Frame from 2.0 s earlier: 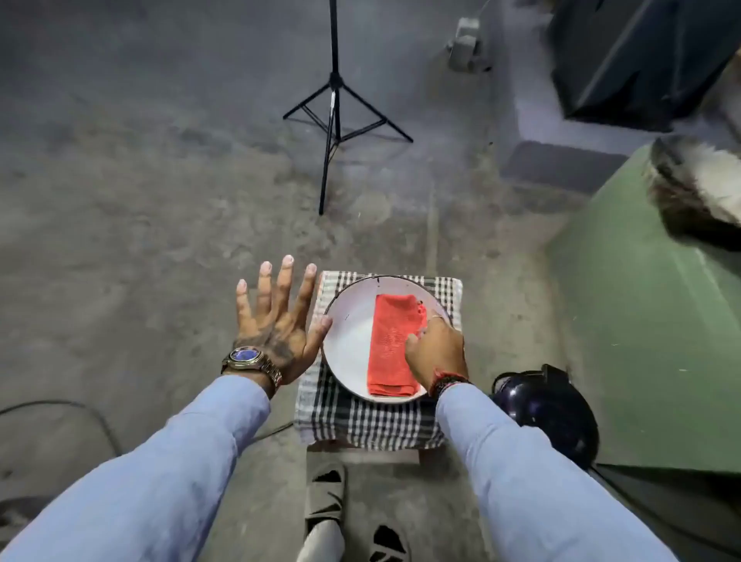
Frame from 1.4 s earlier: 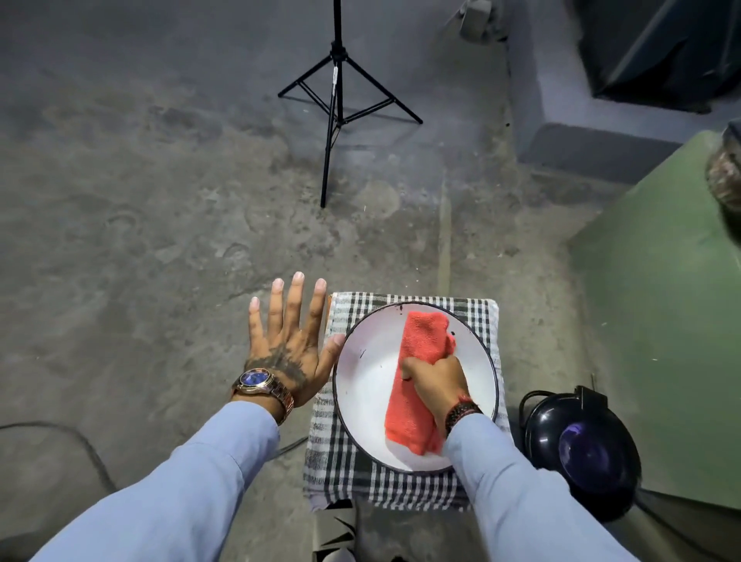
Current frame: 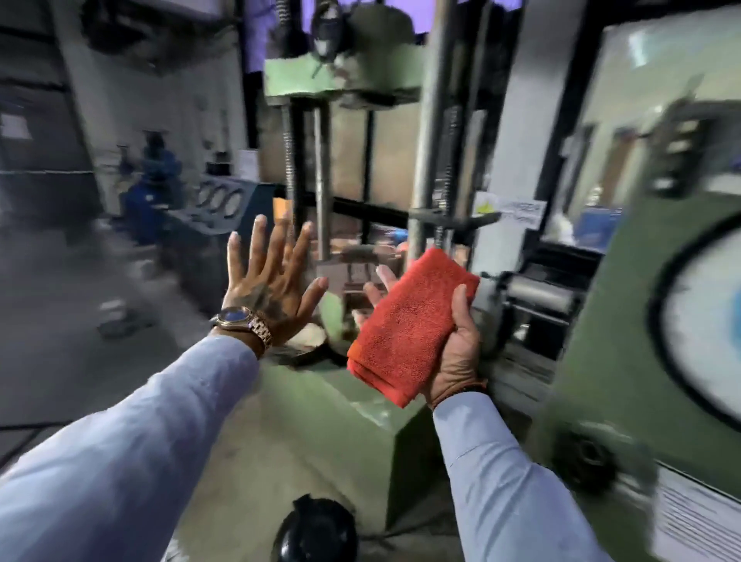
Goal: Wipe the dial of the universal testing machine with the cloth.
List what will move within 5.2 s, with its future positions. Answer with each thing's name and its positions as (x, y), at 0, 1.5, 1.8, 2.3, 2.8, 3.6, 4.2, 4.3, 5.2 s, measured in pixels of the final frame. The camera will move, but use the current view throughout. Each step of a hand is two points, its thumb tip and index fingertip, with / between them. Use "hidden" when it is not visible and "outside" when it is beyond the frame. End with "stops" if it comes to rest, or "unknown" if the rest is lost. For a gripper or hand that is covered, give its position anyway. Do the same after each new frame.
red cloth: (411, 327) outside outside outside outside outside outside outside outside
left hand: (322, 279)/(302, 228) outside outside outside outside outside outside/(727, 249) outside/(728, 249) outside
right hand: (442, 288)/(395, 276) outside outside outside outside outside outside outside outside

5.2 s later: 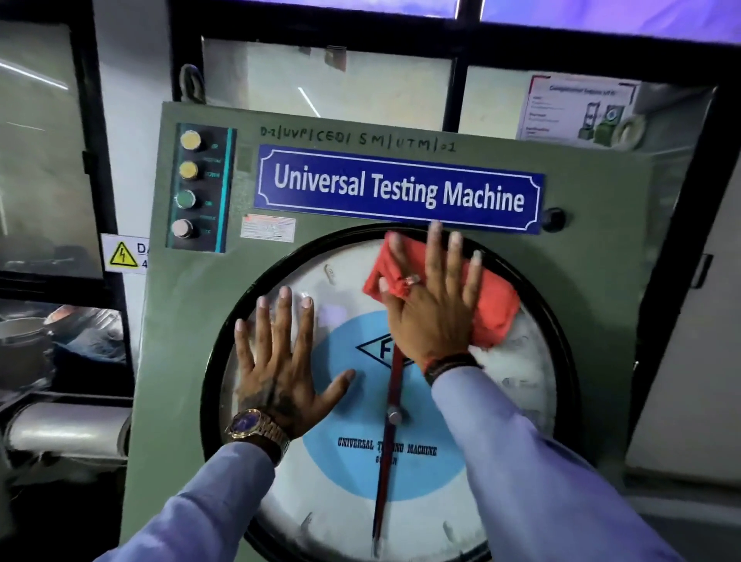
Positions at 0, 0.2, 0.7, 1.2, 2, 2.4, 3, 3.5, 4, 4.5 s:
red cloth: (442, 289) (428, 318) (456, 317) (472, 333) (325, 269) (358, 258) (430, 255) (442, 257) (451, 257) (483, 311)
left hand: (346, 368)/(299, 302) (348, 362)/(309, 302) (350, 363)/(310, 300) (348, 364)/(308, 301) (341, 374)/(286, 334) (344, 373)/(295, 310) (365, 356)/(320, 291) (372, 353)/(331, 288) (370, 356)/(331, 290) (356, 345)/(328, 287)
right hand: (386, 280)/(401, 234) (375, 320)/(374, 275) (403, 319)/(411, 272) (421, 329)/(429, 285) (259, 272)/(284, 269) (296, 239)/(308, 213) (380, 226)/(400, 210) (397, 228)/(415, 202) (410, 228)/(417, 190) (511, 224)/(517, 257)

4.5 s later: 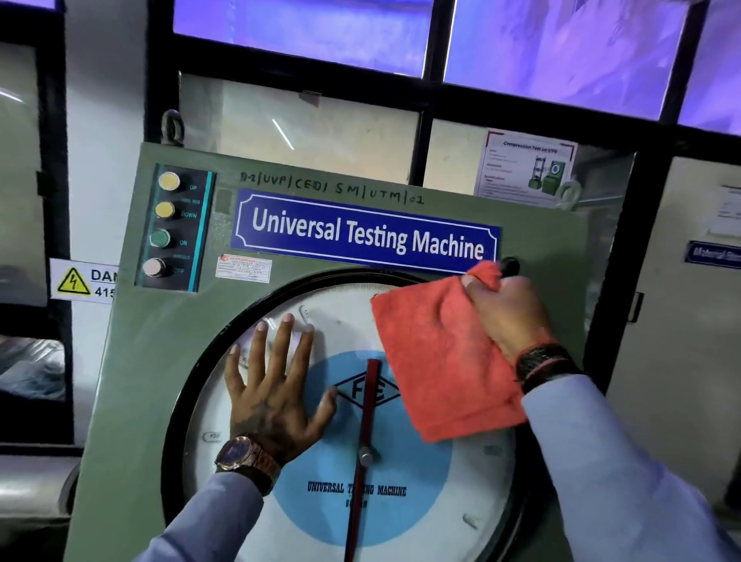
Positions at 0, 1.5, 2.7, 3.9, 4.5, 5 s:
red cloth: (449, 353) (348, 341) (232, 430) (217, 502) outside outside
left hand: (329, 387)/(302, 328) (180, 405)/(196, 348) (165, 411)/(177, 362) (165, 424)/(173, 375) (163, 438)/(167, 385) (159, 458)/(155, 407)
right hand: (472, 274)/(479, 304) (340, 345)/(331, 300) (215, 425)/(223, 381) (198, 500)/(197, 447) outside/(195, 501) outside/(197, 526)

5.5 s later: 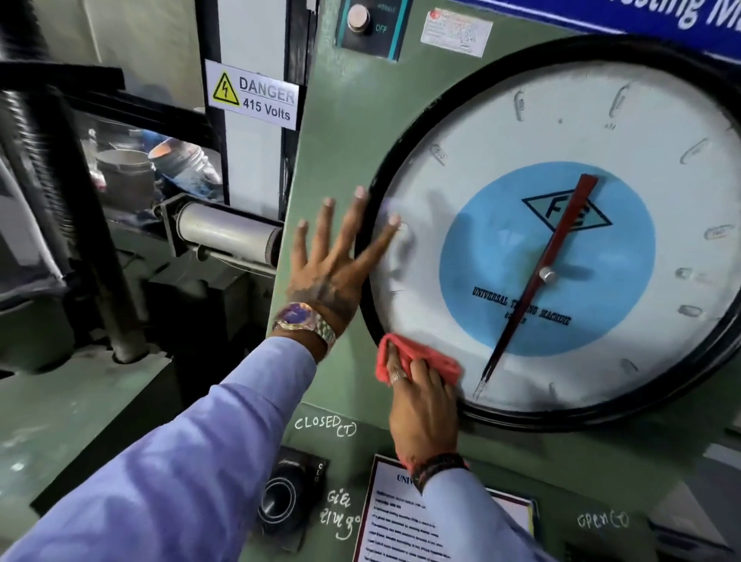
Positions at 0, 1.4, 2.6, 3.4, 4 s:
red cloth: (417, 377) (468, 467) (599, 449) (689, 416) outside
left hand: (341, 270)/(390, 215) (483, 347)/(504, 238) (555, 310)/(600, 196) (606, 308)/(696, 183) (602, 308)/(689, 185)
right hand: (410, 397)/(394, 354) (488, 431)/(487, 417) (637, 413)/(615, 396) (694, 386)/(675, 363) outside

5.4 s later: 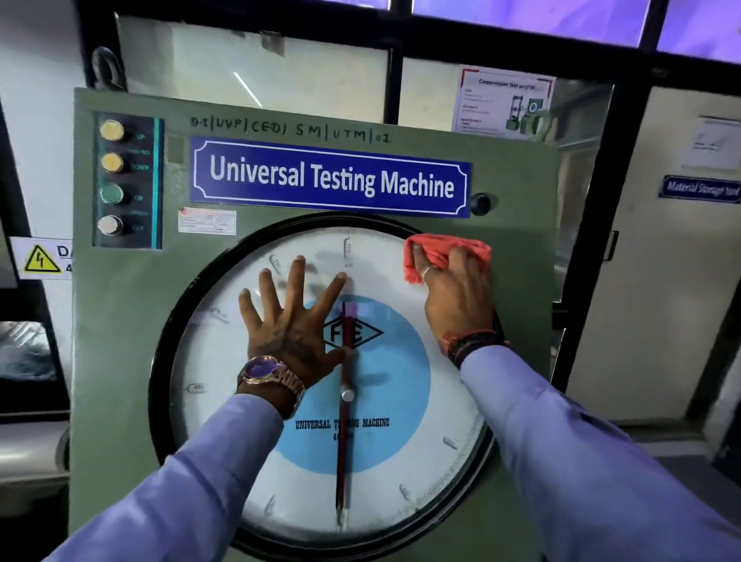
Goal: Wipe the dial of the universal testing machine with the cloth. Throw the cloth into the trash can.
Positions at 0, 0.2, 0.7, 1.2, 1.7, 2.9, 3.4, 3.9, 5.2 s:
red cloth: (447, 267) (428, 257) (372, 243) (355, 244) (351, 245) outside hidden hidden hidden
left hand: (358, 350)/(340, 266) (341, 349)/(319, 261) (330, 344)/(303, 265) (325, 349)/(280, 268) (319, 351)/(262, 270) unknown
right hand: (438, 276)/(422, 238) (415, 269)/(401, 233) (358, 264)/(347, 220) (341, 265)/(333, 221) (334, 268)/(329, 223) outside unknown

